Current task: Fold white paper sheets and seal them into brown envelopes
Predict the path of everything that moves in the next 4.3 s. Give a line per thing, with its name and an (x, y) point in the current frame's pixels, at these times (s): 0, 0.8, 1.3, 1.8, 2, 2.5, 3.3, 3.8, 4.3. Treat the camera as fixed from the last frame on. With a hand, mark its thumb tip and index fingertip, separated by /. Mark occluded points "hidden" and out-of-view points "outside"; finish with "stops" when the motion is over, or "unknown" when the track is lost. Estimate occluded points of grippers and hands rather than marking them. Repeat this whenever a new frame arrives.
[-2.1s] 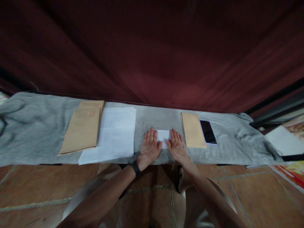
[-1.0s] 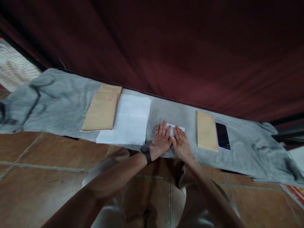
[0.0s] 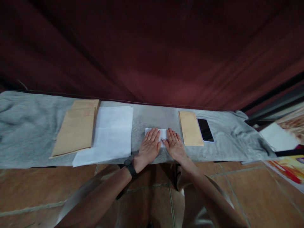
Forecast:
folded white paper sheet: (160, 136) (160, 136) (160, 136) (160, 136) (160, 136) (160, 136) (160, 136) (160, 138) (169, 128)
left hand: (159, 142)/(159, 132) (158, 142)/(159, 132) (155, 141)/(152, 130) (155, 142)/(149, 130) (155, 142)/(149, 131) (160, 146)/(161, 135) (160, 148)/(159, 136) (154, 142)/(151, 131) (160, 134)/(158, 125)
right hand: (164, 141)/(167, 131) (161, 139)/(163, 130) (163, 140)/(167, 130) (165, 139)/(168, 129) (160, 143)/(159, 133) (162, 143)/(161, 133) (167, 141)/(169, 131) (171, 137)/(171, 134) (181, 128)/(179, 129)

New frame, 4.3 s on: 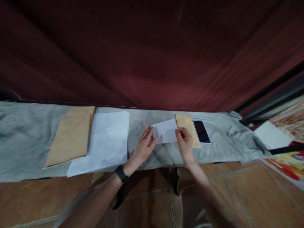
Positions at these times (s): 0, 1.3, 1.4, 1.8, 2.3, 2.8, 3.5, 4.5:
folded white paper sheet: (165, 132) (151, 141) stops
left hand: (156, 139)/(154, 129) (143, 139)/(142, 129) (144, 140)/(145, 129) (158, 148)/(154, 137) (155, 149)/(151, 137) (155, 150)/(146, 138) (154, 150)/(146, 138) (144, 140)/(144, 135)
right hand: (177, 131)/(174, 133) (153, 146)/(154, 137) (154, 145)/(155, 136) (157, 145)/(156, 136) (163, 142)/(164, 133) (164, 142)/(166, 133) (158, 144)/(161, 134) (159, 143)/(162, 133)

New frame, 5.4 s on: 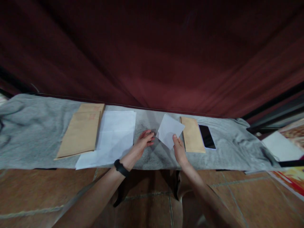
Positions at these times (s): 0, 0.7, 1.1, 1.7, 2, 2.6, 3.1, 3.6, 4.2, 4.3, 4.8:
folded white paper sheet: (170, 131) (160, 136) (158, 144) (160, 133) (165, 138) (161, 145) stops
brown envelope: (81, 133) (81, 133) (81, 133) (81, 133) (81, 133) (81, 133) (81, 132) (86, 130) (139, 123) (141, 124) (147, 125)
right hand: (173, 136)/(167, 133) (165, 141)/(164, 140) (165, 142)/(165, 143) (171, 137)/(171, 136) (174, 136)/(173, 135) (158, 148)/(157, 138) (157, 150)/(157, 139) (157, 150)/(156, 139) (158, 138)/(158, 132) (160, 138)/(160, 133) (165, 135)/(162, 134)

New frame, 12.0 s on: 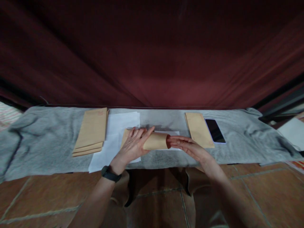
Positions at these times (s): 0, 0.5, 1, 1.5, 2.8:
folded white paper sheet: (169, 137) (169, 137) (173, 139) (185, 129) (181, 134)
brown envelope: (148, 140) (138, 138) (138, 137) (137, 137) (149, 133)
left hand: (149, 149)/(153, 128) (140, 146)/(142, 124) (139, 146)/(141, 124) (139, 145)/(140, 124) (152, 142)/(152, 123)
right hand: (177, 142)/(171, 139) (175, 141)/(180, 137) (177, 139)/(178, 138) (186, 130)/(185, 134) (168, 136)/(168, 143)

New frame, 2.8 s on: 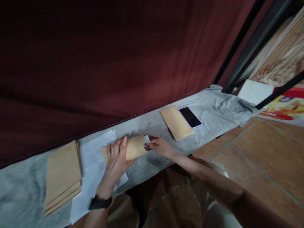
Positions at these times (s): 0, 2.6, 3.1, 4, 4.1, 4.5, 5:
brown envelope: (127, 149) (132, 138) (133, 138) (145, 145) stops
left hand: (134, 156)/(125, 138) (146, 146)/(143, 142) (146, 147)/(143, 146) (140, 153)/(135, 147) (140, 152)/(135, 146) (142, 139)/(142, 131) (148, 133)/(149, 126)

